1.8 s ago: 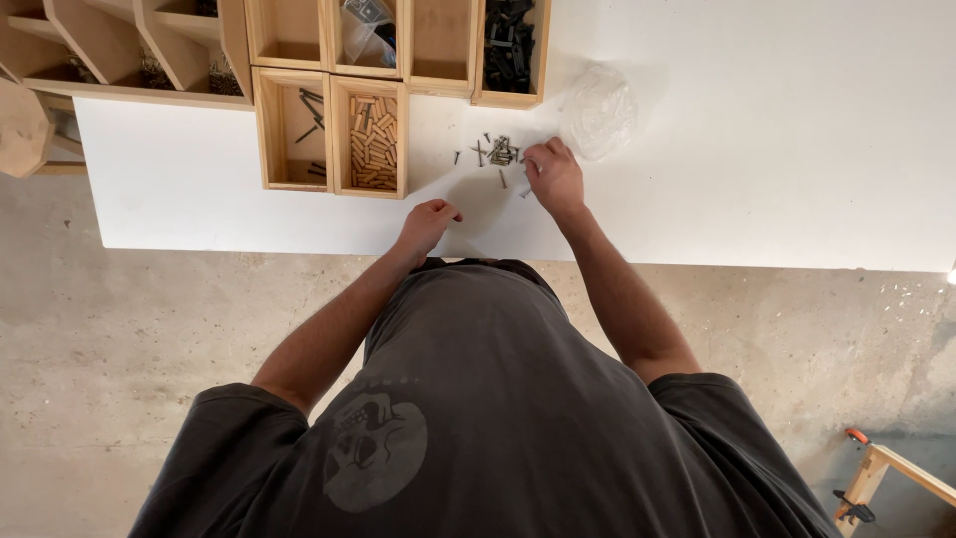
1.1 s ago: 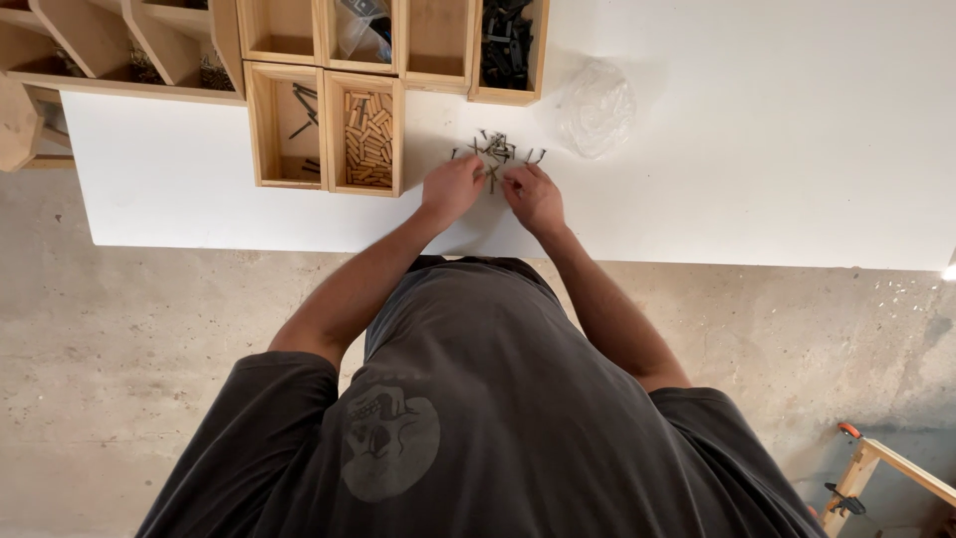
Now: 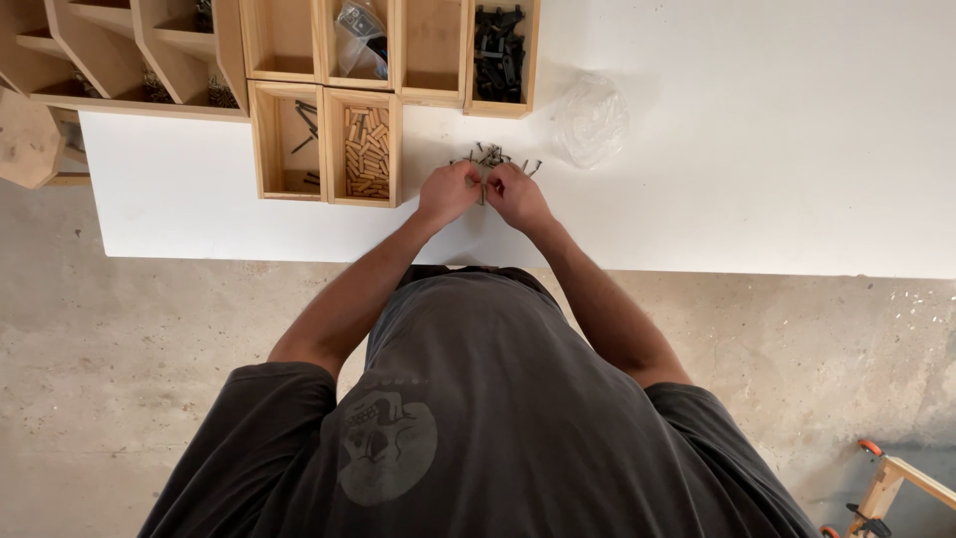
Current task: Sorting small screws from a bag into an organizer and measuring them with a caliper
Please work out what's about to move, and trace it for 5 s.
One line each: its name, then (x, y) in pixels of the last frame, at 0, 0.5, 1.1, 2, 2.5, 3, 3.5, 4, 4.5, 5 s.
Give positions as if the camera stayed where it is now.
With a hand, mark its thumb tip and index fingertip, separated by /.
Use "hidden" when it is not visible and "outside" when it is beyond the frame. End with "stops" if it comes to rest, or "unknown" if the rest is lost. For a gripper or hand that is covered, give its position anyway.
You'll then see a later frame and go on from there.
bunch of small screws: hidden (481, 198) (470, 194) (465, 194) (461, 199) (429, 241) hidden hidden hidden hidden
left hand: (482, 184)/(477, 183) (485, 206)/(483, 203) (471, 200)/(483, 170) (465, 194)/(480, 169) (469, 194)/(479, 173) (438, 223)/(436, 238) (451, 218)/(448, 221) (489, 164)/(488, 165) (465, 187)/(458, 187) (445, 214)/(448, 216)
right hand: (486, 185)/(492, 181) (487, 195)/(487, 188) (479, 198)/(481, 193) (474, 195)/(477, 180) (514, 183)/(505, 173) (504, 189)/(504, 182) (517, 168)/(517, 162) (541, 173)/(540, 166) (499, 162)/(501, 154) (481, 209)/(479, 205)

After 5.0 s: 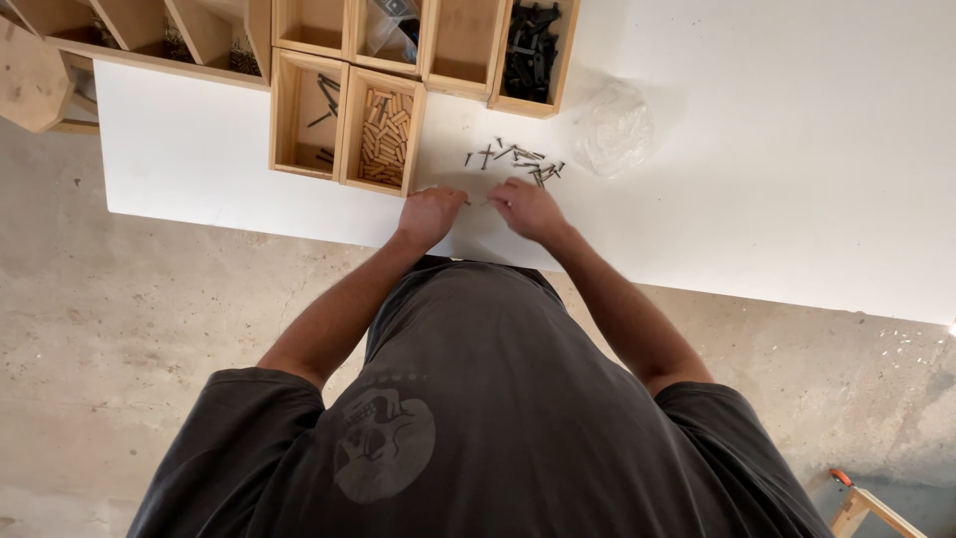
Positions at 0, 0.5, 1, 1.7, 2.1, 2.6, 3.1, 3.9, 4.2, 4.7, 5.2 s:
left hand: (455, 203)/(458, 206) (454, 210)/(460, 200) (462, 203)/(452, 206) (487, 196)/(484, 197) (483, 199)/(485, 208) (471, 205)/(479, 209) (511, 151)/(509, 153) (506, 173)/(498, 172) (488, 199)/(485, 194) (502, 199)/(499, 196) (504, 195)/(501, 193)
right hand: (493, 202)/(491, 198) (481, 199)/(479, 199) (482, 207)/(482, 201) (490, 201)/(490, 193) (483, 205)/(485, 199) (502, 217)/(505, 213) (546, 213)/(550, 208) (538, 150)/(543, 152) (523, 187)/(523, 182) (509, 197)/(507, 186) (507, 194)/(505, 182)

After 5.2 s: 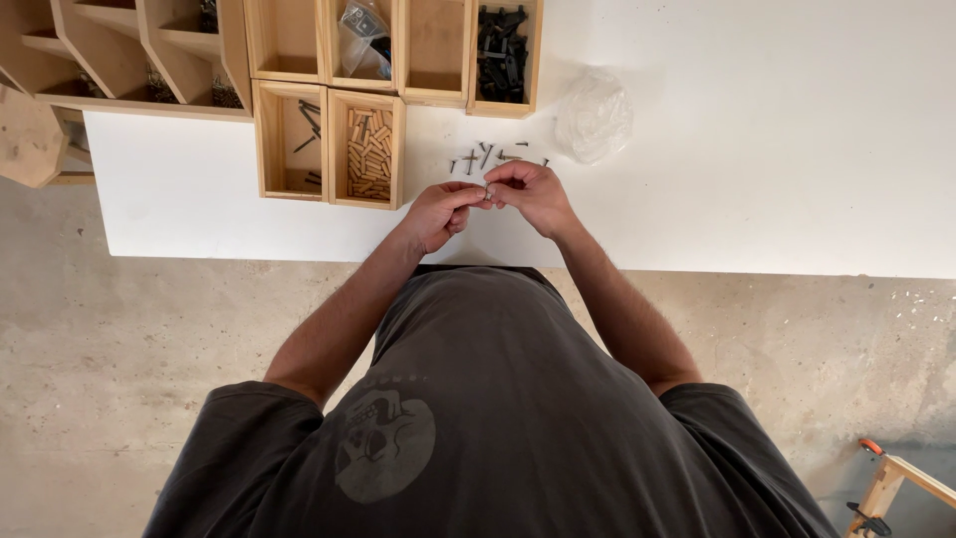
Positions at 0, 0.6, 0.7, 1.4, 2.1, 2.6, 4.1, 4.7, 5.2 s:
bunch of small screws: hidden (454, 203) (453, 202) (456, 200) (471, 218) (480, 208) (473, 199) (472, 193) (457, 203)
left hand: (486, 192)/(484, 190) (468, 186)/(472, 174) (465, 185)/(469, 173) (452, 178)/(477, 169) (483, 212)/(493, 193) (481, 225)/(504, 186) (481, 215)/(495, 173) (483, 208)/(496, 168) (464, 186)/(472, 185)
right hand: (490, 191)/(487, 180) (485, 195)/(486, 185) (476, 197)/(479, 190) (470, 196)/(475, 190) (492, 206)/(494, 197) (513, 206)/(514, 204) (510, 215)/(508, 211) (513, 210)/(509, 205) (559, 167)/(556, 164)

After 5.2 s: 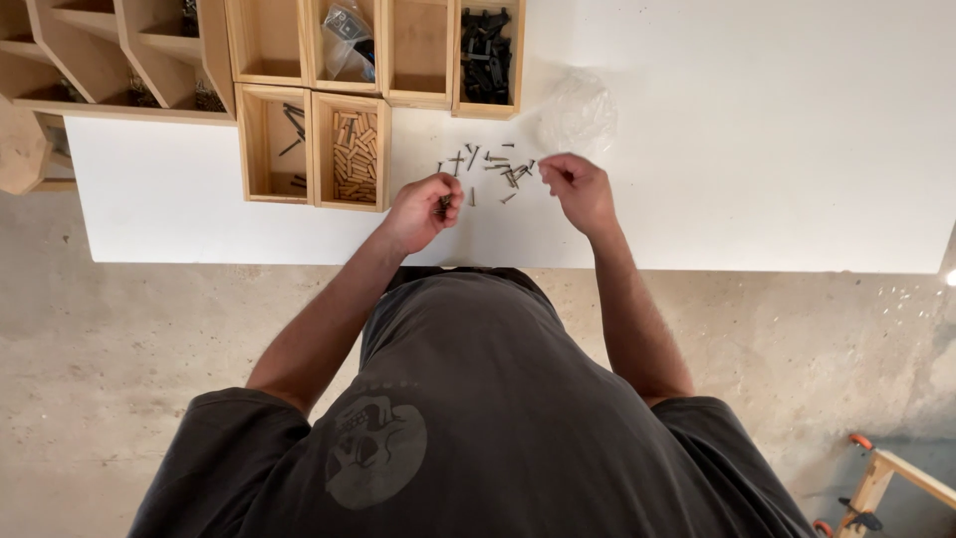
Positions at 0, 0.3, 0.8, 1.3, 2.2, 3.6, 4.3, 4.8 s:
bunch of small screws: (444, 206) hidden hidden hidden hidden hidden outside outside
left hand: (450, 189)/(458, 188) (428, 209)/(438, 214) (324, 276)/(333, 301) (77, 409)/(96, 428) outside outside outside outside
right hand: (544, 170)/(541, 166) (529, 215)/(530, 212) (384, 241)/(400, 254) (14, 262)/(19, 259) unknown

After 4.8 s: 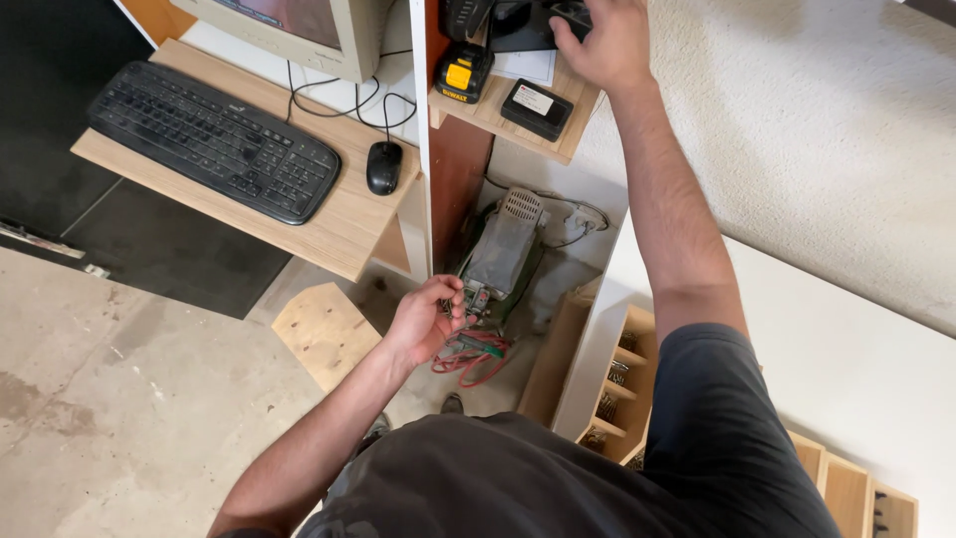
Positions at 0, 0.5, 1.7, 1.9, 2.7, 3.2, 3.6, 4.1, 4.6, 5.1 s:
bunch of small screws: (445, 306) (439, 318) (441, 321) (441, 322) (448, 321) (440, 322) (431, 335) (416, 359) (501, 523) outside
left hand: (455, 296)/(456, 287) (447, 308)/(450, 299) (451, 312)/(452, 303) (451, 313)/(452, 303) (459, 310)/(461, 302) (450, 311)/(451, 303) (440, 323)/(442, 317) (422, 347)/(429, 337) (478, 442)/(491, 427) outside
right hand: (558, 20)/(578, 14) (538, 25)/outside (570, 6)/outside (558, 35)/outside (551, 23)/outside (549, 30)/outside (569, 4)/outside (592, 97)/(596, 72) (473, 466)/(481, 454) outside

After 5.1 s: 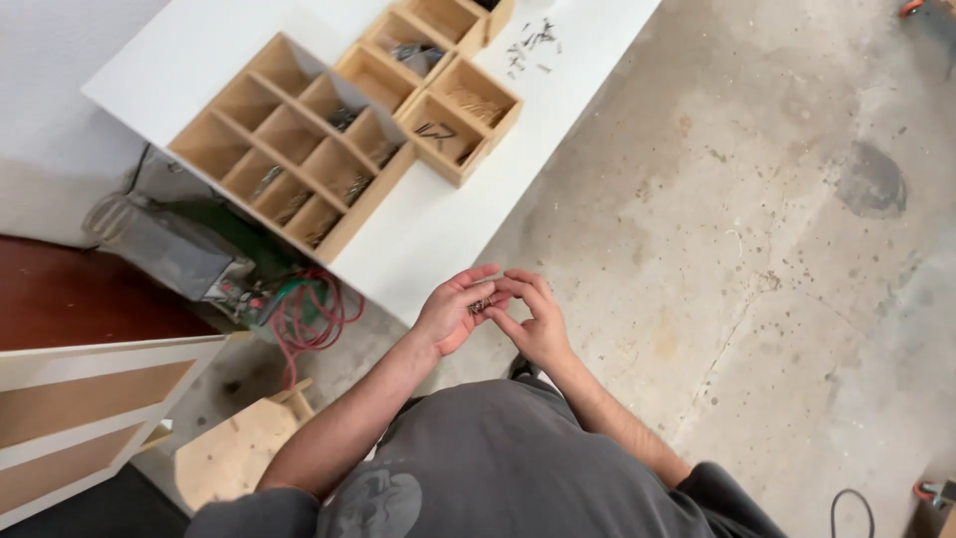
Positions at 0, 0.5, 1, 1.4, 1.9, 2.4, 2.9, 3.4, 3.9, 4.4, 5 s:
bunch of small screws: (478, 306) (631, 209) (619, 78) (582, 64) (603, 57) (591, 41) outside outside outside (583, 25) (583, 43)
left hand: (491, 285)/(496, 269) (646, 185)/(644, 181) (624, 53)/(622, 51) (576, 42)/(569, 44) (590, 43)/(581, 49) (583, 20)/(573, 26) outside outside outside (577, 3)/(566, 7) (578, 23)/(568, 29)
right hand: (488, 307)/(497, 283) (648, 201)/(656, 189) (636, 48)/(637, 45) (581, 37)/(580, 34) (542, 44)/(544, 42) outside outside outside outside outside (574, 23)/(572, 20)

